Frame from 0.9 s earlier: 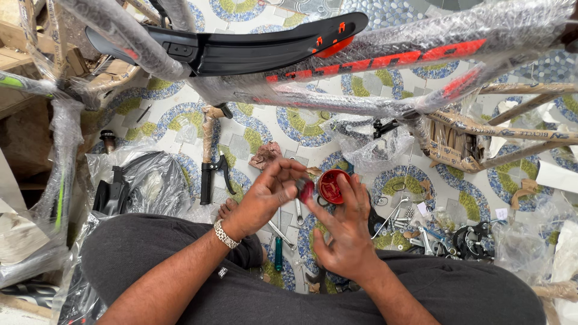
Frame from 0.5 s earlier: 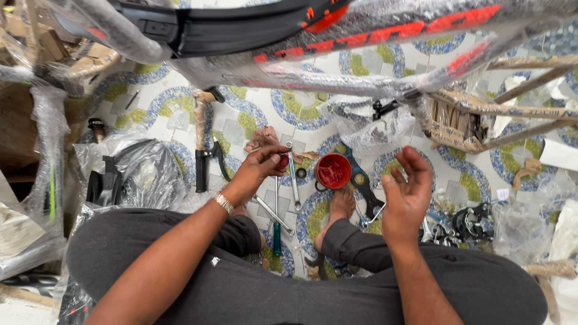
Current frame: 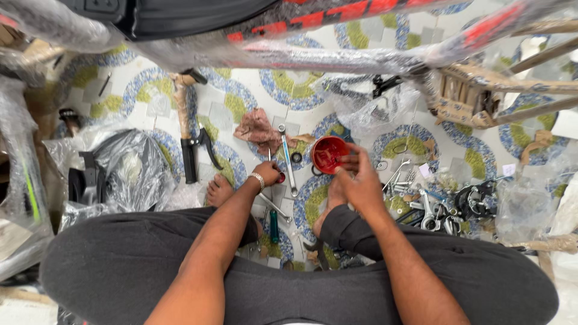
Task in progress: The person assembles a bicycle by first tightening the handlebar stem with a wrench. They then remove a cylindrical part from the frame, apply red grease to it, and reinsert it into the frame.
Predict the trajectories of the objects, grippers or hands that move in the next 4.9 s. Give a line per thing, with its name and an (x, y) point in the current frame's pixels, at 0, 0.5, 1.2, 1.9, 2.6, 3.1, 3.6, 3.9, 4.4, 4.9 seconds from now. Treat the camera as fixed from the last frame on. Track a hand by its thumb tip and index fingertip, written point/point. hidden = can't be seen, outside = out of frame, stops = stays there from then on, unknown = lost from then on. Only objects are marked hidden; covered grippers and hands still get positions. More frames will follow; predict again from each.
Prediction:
black cylindrical bearing cup: (296, 157) (296, 157) (294, 149) (265, 208) (278, 205) (287, 203) (290, 188) (294, 189) stops
left hand: (281, 175)/(282, 172) (279, 157)/(280, 155) (293, 156)/(294, 139) (257, 216)/(266, 194) (269, 228)/(277, 209) (281, 212)/(288, 192) (294, 208)/(298, 169) (294, 212)/(287, 180) (283, 216)/(295, 183) (288, 212)/(298, 181)
right hand: (337, 170)/(347, 145) (341, 164)/(353, 139) (336, 175)/(329, 155) (324, 162)/(324, 160) (317, 175)/(324, 141) (325, 174)/(327, 150) (468, 163)/(384, 162) (479, 179)/(383, 175) (379, 230)/(303, 201) (295, 260)/(300, 197)

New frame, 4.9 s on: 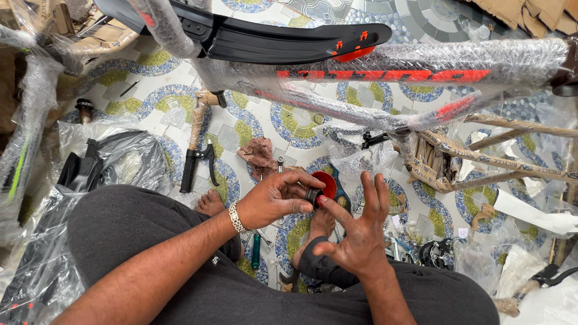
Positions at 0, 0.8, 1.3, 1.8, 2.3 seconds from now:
right hand: (313, 251)/(323, 199) (311, 244)/(325, 212) (312, 255)/(315, 207) (308, 254)/(315, 206) (303, 256)/(310, 207)

